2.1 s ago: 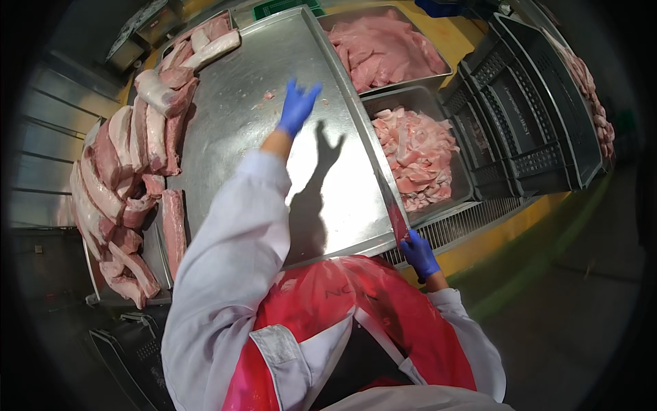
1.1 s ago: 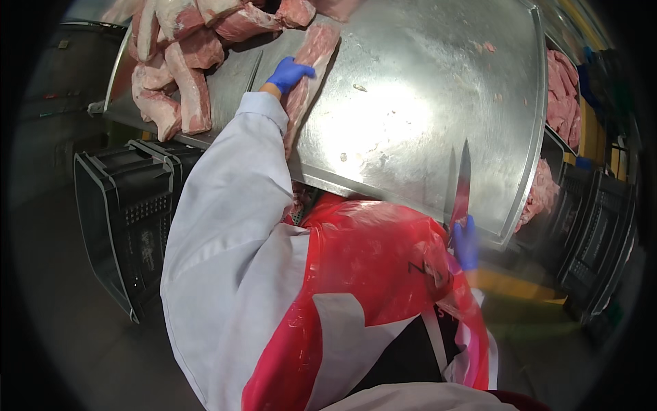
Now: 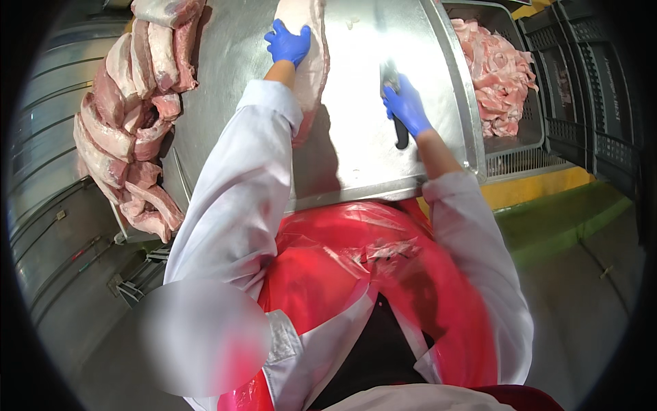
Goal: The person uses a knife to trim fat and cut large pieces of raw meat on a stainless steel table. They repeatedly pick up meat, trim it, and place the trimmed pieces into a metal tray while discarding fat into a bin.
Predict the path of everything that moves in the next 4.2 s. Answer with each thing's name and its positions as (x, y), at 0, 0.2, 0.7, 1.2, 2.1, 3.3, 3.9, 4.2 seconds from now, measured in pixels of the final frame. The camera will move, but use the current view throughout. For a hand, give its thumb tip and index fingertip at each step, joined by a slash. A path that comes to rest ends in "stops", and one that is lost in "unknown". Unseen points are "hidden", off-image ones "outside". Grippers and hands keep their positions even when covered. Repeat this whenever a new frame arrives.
large knife with black handle: (391, 87) (352, 32) (333, 33) (335, 35) (443, 166) (331, 144) (277, 156) (259, 193)
long pork loin: (306, 62) (314, 67) (314, 67) (313, 76) (313, 67) (309, 121) (277, 161) hidden
ragged strip of meat: hidden hidden hidden hidden hidden (273, 114) (226, 188) hidden
left hand: (308, 29)/(277, 22) (313, 42)/(286, 22) (311, 43)/(298, 21) (315, 42)/(313, 20) (321, 44)/(279, 28) (251, 66)/(254, 61) (147, 133)/(141, 126) unknown
right hand: (386, 90)/(388, 79) (346, 30)/(351, 8) (327, 37)/(331, 7) (334, 45)/(327, 17) (439, 200)/(450, 166) (329, 135)/(310, 110) (311, 168)/(287, 149) (286, 191)/(262, 180)

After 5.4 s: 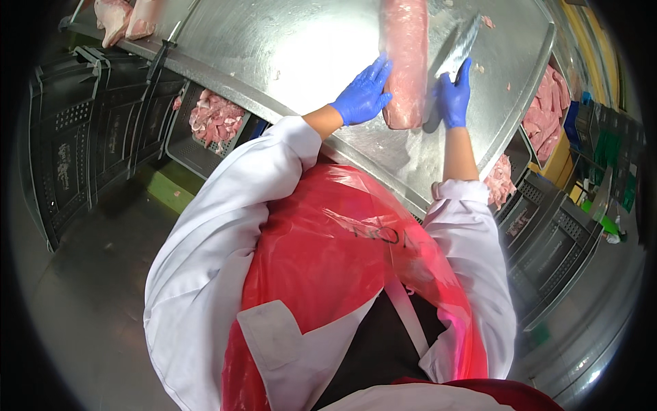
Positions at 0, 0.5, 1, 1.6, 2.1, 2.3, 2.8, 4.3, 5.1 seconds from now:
large knife with black handle: (455, 62) (419, 41) (409, 112) (396, 28) (393, 35) (390, 61) (434, 141) (474, 198) (467, 163)
long pork loin: (404, 57) (405, 34) (405, 34) (405, 34) (405, 34) (405, 34) (405, 34) (402, 72) (404, 62)
small meat scrap: hidden hidden hidden hidden (383, 47) (382, 47) (230, 54) hidden hidden
left hand: (389, 93)/(390, 62) (318, 57)/(319, 41) (335, 18)/(334, 13) (389, 36)/(383, 41) (374, 31)/(371, 35) (372, 30)/(369, 36) (227, 52)/(222, 57) (402, 72)/(408, 35) (434, 44)/(427, 41)
right hand: (442, 72)/(465, 57) (426, 52)/(421, 21) (416, 139)/(423, 98) (390, 44)/(404, 19) (390, 70)/(405, 37) (386, 99)/(397, 64) (410, 172)/(440, 153) (452, 209)/(474, 207) (456, 170)/(478, 160)

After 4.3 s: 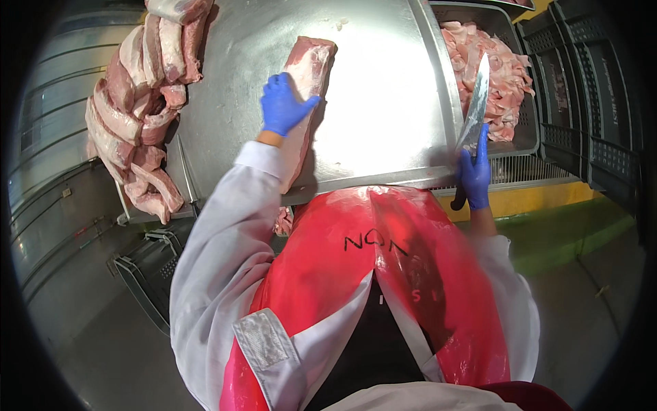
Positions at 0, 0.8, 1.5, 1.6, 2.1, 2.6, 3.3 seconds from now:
large knife with black handle: (474, 118) (422, 100) (306, 59) (293, 55) (324, 83) (320, 93) (289, 76)
long pork loin: (302, 103) (295, 96) (290, 101) (289, 101) (282, 101) (277, 107) (282, 100)
long strip of fatty meat: hidden hidden hidden hidden (284, 76) (273, 84) hidden
left hand: (309, 98)/(281, 75) (300, 56)/(297, 59) (291, 54)/(287, 55) (290, 50)/(286, 52) (274, 52)/(273, 55) (260, 58)/(262, 60) (285, 114)/(276, 104)
right hand: (463, 150)/(485, 126) (419, 118)/(431, 85) (332, 74)/(310, 51) (319, 69)/(297, 49) (336, 84)/(309, 66) (338, 91)/(313, 80) (313, 90)/(295, 67)

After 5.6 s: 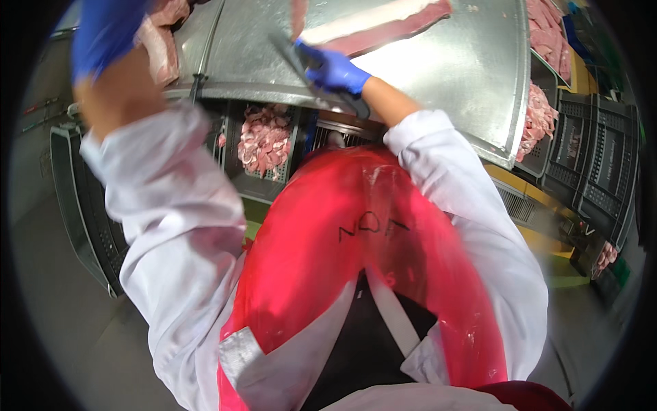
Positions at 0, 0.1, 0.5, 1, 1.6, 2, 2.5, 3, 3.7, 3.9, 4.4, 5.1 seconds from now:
large knife with black handle: (306, 72) (305, 81) (444, 5) (437, 42) (478, 70) (424, 30) (422, 44) (407, 25) (427, 67) (410, 24) (403, 40) (456, 45)
long strip of fatty meat: hidden outside (203, 138) hidden hidden hidden hidden hidden hidden hidden hidden hidden
strip of white fat: hidden hidden hidden hidden hidden hidden (409, 2) (400, 2) (329, 17) (352, 10) stops
right hand: (311, 75)/(301, 45) (326, 92)/(314, 60) (445, 14)/outside (436, 55)/(444, 29) (475, 89)/(483, 68) (427, 38)/(425, 15) (429, 54)/(424, 31) (412, 42)/(409, 19) (438, 94)/(439, 67) (413, 35)/(417, 9) (405, 50)/(408, 24) (453, 59)/(465, 37)

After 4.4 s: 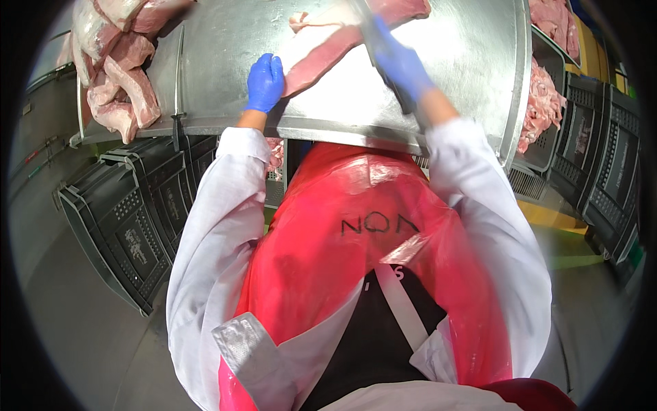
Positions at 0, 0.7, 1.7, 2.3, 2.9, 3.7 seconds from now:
large knife with black handle: (376, 43) (438, 44) (386, 103) (343, 59) (325, 89) (296, 95)
long pork loin: (334, 46) (345, 31) (330, 40) (328, 43) (330, 39) (315, 39)
strip of white fat: (313, 21) (313, 21) (303, 28) (308, 36) (280, 52) (228, 74)
left hand: (277, 59)/(274, 58) (356, 23)/(343, 14) (282, 20)/(278, 11) (315, 14)/(313, 6) (280, 10)/(284, 1) outside
right hand: (379, 55)/(380, 23) (434, 63)/(450, 32) (396, 114)/(396, 77) (340, 58)/(334, 28) (338, 105)/(323, 73) (303, 107)/(289, 71)

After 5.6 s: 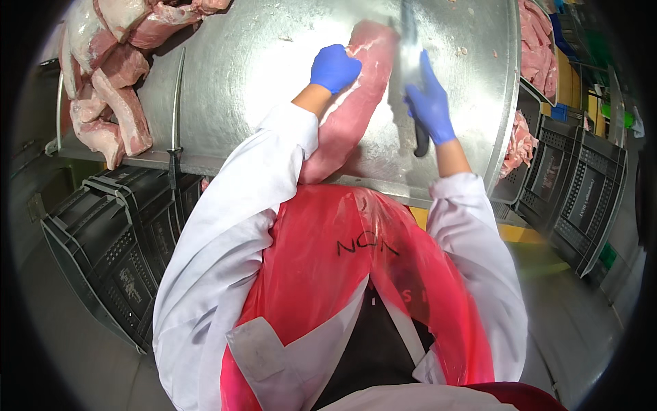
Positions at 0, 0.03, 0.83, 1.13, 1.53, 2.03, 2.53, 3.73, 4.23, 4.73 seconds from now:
large knife with black handle: (412, 62) (403, 57) (372, 93) (377, 104) (367, 127) (332, 136) (326, 180) (432, 98) (399, 50) (383, 68)
long pork loin: (349, 103) (348, 103) (341, 110) (343, 112) (340, 114) (337, 124) (311, 183) (350, 84) (353, 93) (360, 91)
thin strip of fat and sinew: hidden hidden (344, 56) (338, 67) (334, 77) (316, 105) (236, 181) hidden hidden hidden
left hand: (359, 60)/(347, 61) (356, 60)/(345, 61) (347, 54)/(338, 59) (337, 49)/(328, 54) (327, 44)/(324, 52) (316, 53)/(318, 52) (130, 131)/(124, 129) (356, 55)/(351, 57) (365, 58)/(359, 61) (369, 61)/(362, 60)
right hand: (408, 88)/(423, 55) (401, 79)/(415, 47) (386, 108)/(370, 78) (399, 121)/(379, 94) (382, 136)/(363, 105) (335, 138)/(319, 105) (351, 189)/(325, 162) (429, 124)/(443, 97) (400, 59)/(407, 24) (399, 90)/(386, 70)

